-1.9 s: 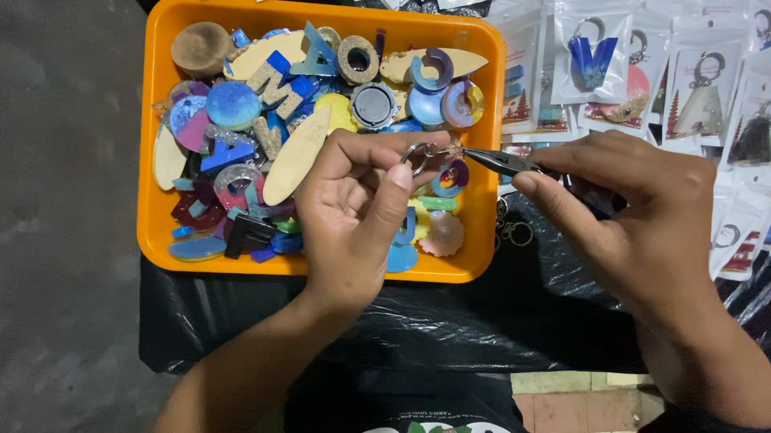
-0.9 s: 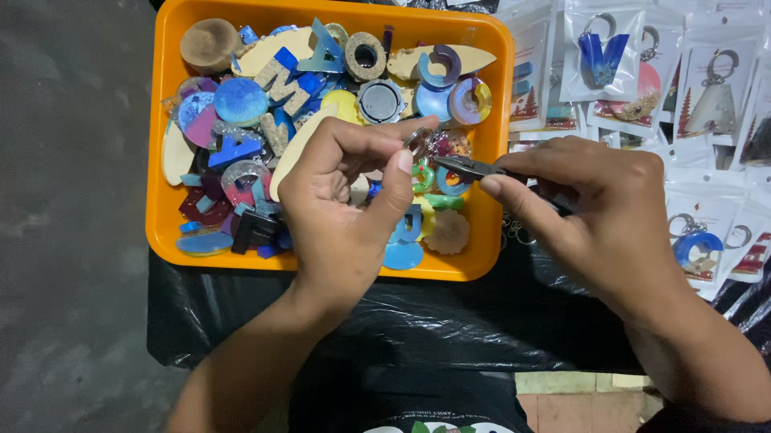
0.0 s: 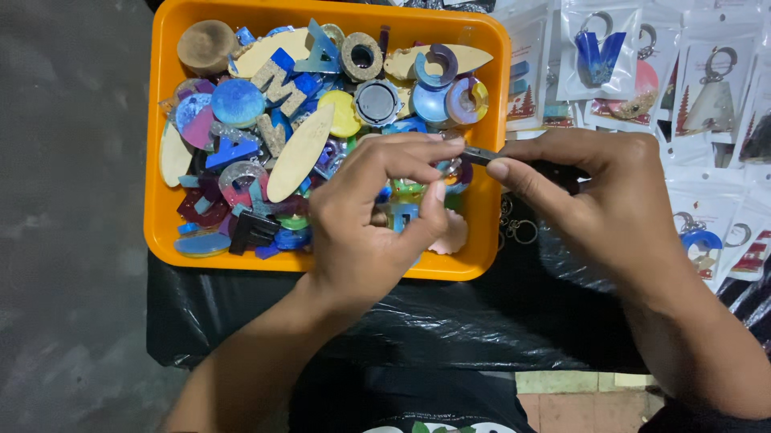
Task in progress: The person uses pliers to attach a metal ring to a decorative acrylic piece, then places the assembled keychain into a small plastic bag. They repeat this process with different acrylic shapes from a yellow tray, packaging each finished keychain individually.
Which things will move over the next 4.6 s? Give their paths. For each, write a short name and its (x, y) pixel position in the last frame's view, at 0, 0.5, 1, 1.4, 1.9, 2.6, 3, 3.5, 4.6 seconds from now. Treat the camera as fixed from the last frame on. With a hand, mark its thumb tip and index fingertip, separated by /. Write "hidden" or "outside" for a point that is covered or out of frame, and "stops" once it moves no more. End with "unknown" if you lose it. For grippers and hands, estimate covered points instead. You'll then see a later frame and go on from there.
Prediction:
needle-nose pliers: (496, 159) (514, 149) (524, 153) (518, 178) (522, 192) (534, 211) (533, 224) (538, 238) (502, 206)
metal key ring with chain: (448, 167) (457, 170) (453, 162) (457, 172) (456, 178) (444, 214) (459, 220) (463, 241) (442, 203)
left hand: (442, 182)/(438, 177) (451, 195)/(446, 195) (439, 195)/(430, 190) (442, 179)/(446, 155) (451, 185)/(458, 176) (463, 217)/(460, 202) (463, 228)/(461, 216) (463, 244)/(464, 236) (434, 208)/(435, 200)
right hand: (495, 167)/(496, 156) (523, 158)/(524, 155) (537, 166)/(538, 163) (515, 189)/(535, 174) (517, 206)/(545, 194) (539, 228)/(547, 202) (542, 242)/(545, 212) (537, 254)/(539, 212) (504, 216)/(511, 203)

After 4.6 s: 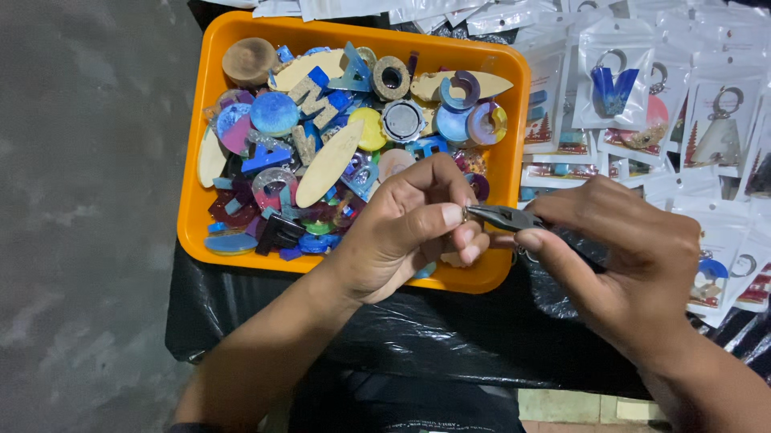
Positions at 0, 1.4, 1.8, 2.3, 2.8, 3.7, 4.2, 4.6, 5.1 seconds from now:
needle-nose pliers: (520, 220) (541, 207) (541, 210) (576, 192) (613, 193) (561, 227) (556, 231) stops
metal key ring with chain: (465, 214) (469, 187) (445, 196) (516, 181) (536, 181) (502, 231) (506, 217) (503, 219) (501, 225)
purple and blue acrylic letter O: (476, 186) (476, 186) (476, 186) (476, 186) (479, 191) (473, 196) (471, 202) stops
left hand: (461, 217)/(460, 211) (470, 194)/(467, 188) (466, 198)/(461, 194) (460, 182)/(454, 189) (445, 202)/(486, 172) (482, 214)/(452, 189) (481, 215)/(446, 200) stops
right hand: (522, 229)/(528, 218) (534, 212)/(556, 209) (533, 218)/(559, 209) (574, 197)/(589, 190) (610, 193)/(623, 196) (564, 238)/(563, 233) (560, 239)/(558, 232) stops

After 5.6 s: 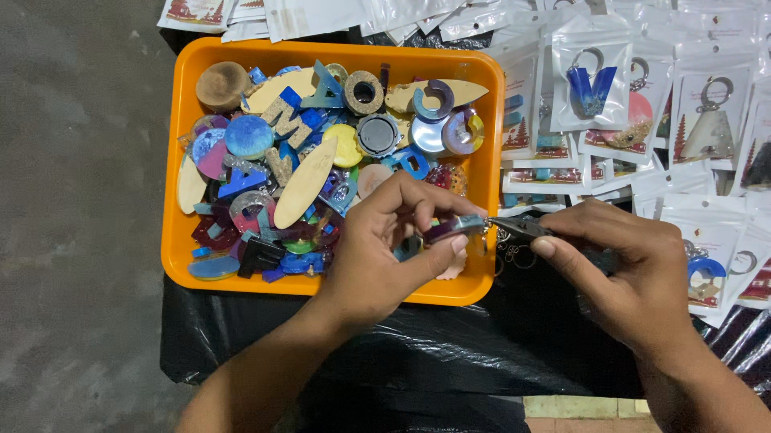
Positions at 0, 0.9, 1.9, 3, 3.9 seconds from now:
needle-nose pliers: (532, 230) (537, 240) (517, 246) (540, 217) (537, 253)
metal key ring with chain: (485, 236) (499, 240) (467, 238) hidden hidden
purple and blue acrylic letter O: (454, 227) (472, 274) (435, 235) (447, 235) (464, 235)
left hand: (465, 242)/(424, 231) (456, 267)/(457, 275) (462, 241)/(466, 226) (456, 241)/(461, 223) (450, 227)/(434, 207)
right hand: (535, 241)/(534, 235) (543, 251)/(541, 254) (517, 252)/(523, 242) (542, 222)/(547, 224) (491, 276)/(489, 243)

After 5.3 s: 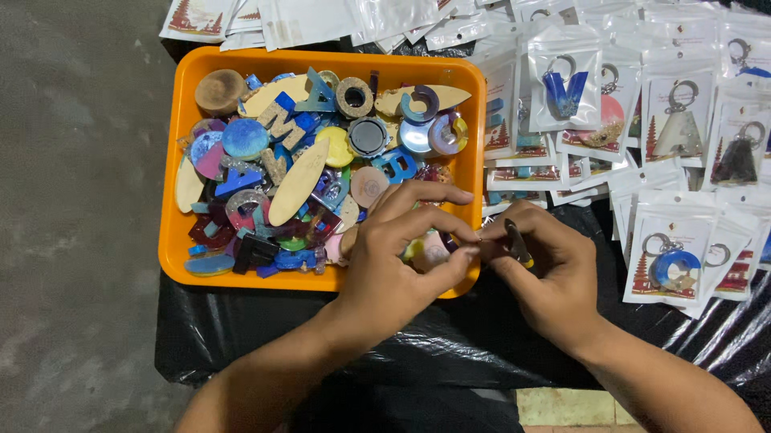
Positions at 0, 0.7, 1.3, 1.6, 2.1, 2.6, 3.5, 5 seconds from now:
needle-nose pliers: (518, 244) (522, 226) (509, 235) (506, 232) (506, 237) (504, 244) (504, 250) (519, 241)
purple and blue acrylic letter O: (453, 243) (447, 242) (450, 239) (457, 237) (448, 239) hidden hidden (431, 238)
left hand: (469, 246)/(471, 237) (458, 236)/(457, 233) (455, 230)/(456, 229) (456, 226)/(454, 224) (452, 231)/(450, 226) (457, 238)/(453, 233) (456, 248)/(452, 242) (444, 234)/(438, 230)
right hand: (489, 245)/(483, 241) (529, 238)/(534, 228) (508, 246)/(537, 230) (502, 244)/(532, 229) (504, 246)/(529, 228) (502, 250)/(522, 224) (497, 257)/(519, 241) (510, 242)/(537, 224)

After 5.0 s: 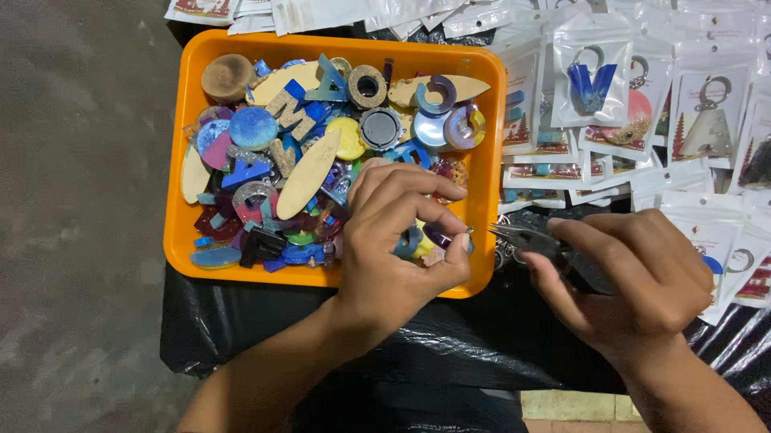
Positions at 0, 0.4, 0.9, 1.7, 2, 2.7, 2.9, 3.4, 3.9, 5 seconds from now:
needle-nose pliers: (537, 243) (525, 242) (506, 240) (504, 233) (508, 231) (513, 231) (513, 233) (511, 231) (535, 246) (526, 260)
purple and blue acrylic letter O: (446, 238) (444, 239) (438, 236) (432, 233) (439, 237) (444, 232) (444, 239) (442, 241) (440, 238) (444, 254)
left hand: (459, 235)/(454, 230) (458, 230)/(452, 230) (456, 226)/(449, 229) (467, 232)/(443, 223) (465, 231)/(454, 200) (470, 235)/(464, 222) (470, 235)/(464, 226) (468, 231)/(460, 223) (476, 237)/(469, 240) (483, 253)/(473, 254)
right hand: (528, 244)/(557, 225) (509, 245)/(542, 225) (501, 237)/(525, 230) (503, 234)/(518, 206) (512, 234)/(521, 204) (516, 231)/(526, 202) (519, 234)/(525, 205) (523, 223)/(519, 204) (536, 262)/(516, 235) (536, 269)/(534, 279)

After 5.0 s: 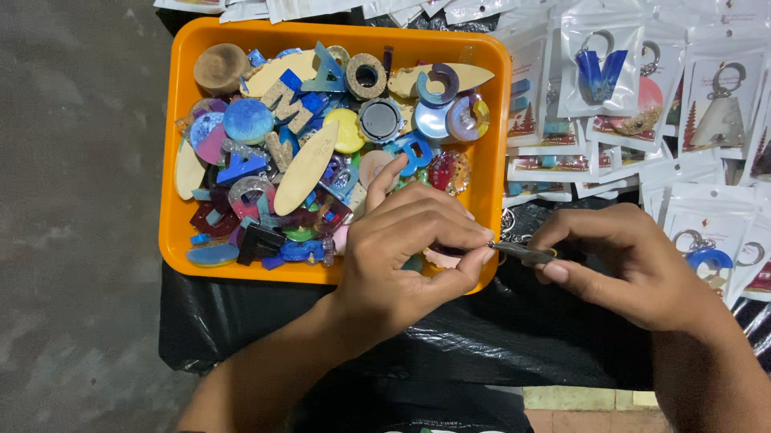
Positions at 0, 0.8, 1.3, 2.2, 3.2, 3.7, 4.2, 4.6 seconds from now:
needle-nose pliers: (532, 255) (535, 262) (545, 278) (540, 272) (532, 269) (549, 269) (570, 223) (565, 218)
purple and blue acrylic letter O: (448, 250) (446, 251) (448, 254) (451, 261) (448, 256) (449, 248) (436, 223) (417, 200)
left hand: (489, 249)/(479, 250) (488, 257)/(479, 258) (503, 276)/(492, 273) (500, 265)/(490, 264) (489, 263)/(479, 262) (488, 261)/(483, 254) (471, 236)/(474, 198) (428, 193)/(447, 166)
right hand: (543, 265)/(540, 274) (542, 273)/(542, 287) (559, 284)/(551, 301) (552, 279)/(542, 295) (538, 275)/(552, 298) (571, 279)/(545, 294) (579, 256)/(586, 225) (572, 258)/(578, 219)

